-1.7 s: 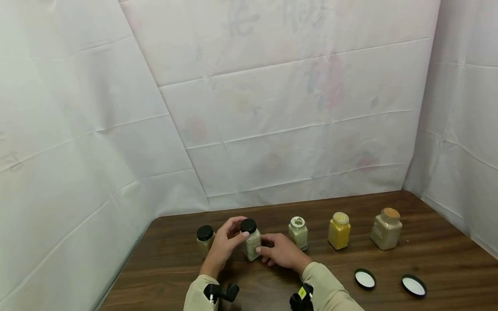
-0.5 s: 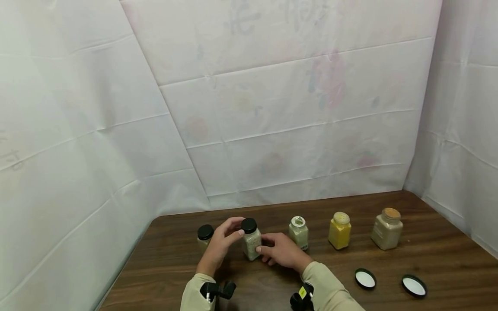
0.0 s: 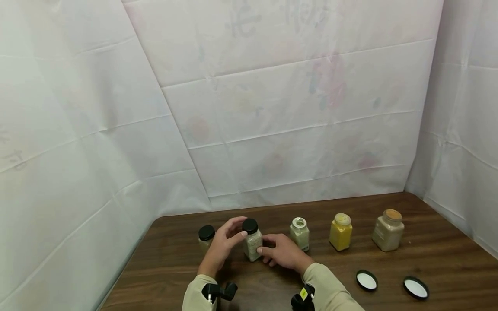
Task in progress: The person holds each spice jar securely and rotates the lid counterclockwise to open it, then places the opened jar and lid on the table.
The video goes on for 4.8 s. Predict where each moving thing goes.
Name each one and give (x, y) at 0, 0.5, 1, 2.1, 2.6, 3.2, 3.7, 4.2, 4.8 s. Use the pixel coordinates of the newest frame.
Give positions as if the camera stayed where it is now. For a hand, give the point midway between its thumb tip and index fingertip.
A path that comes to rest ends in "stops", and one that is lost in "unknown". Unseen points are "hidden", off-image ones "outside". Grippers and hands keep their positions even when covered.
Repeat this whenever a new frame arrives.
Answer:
black lid of the white spice jar: (250, 226) (249, 226) (246, 220) (235, 221) (236, 225) (243, 242) (258, 256) (265, 272) (270, 275)
left hand: (239, 226) (241, 226) (237, 221) (228, 222) (231, 225) (240, 239) (253, 258) (262, 272) (266, 276)

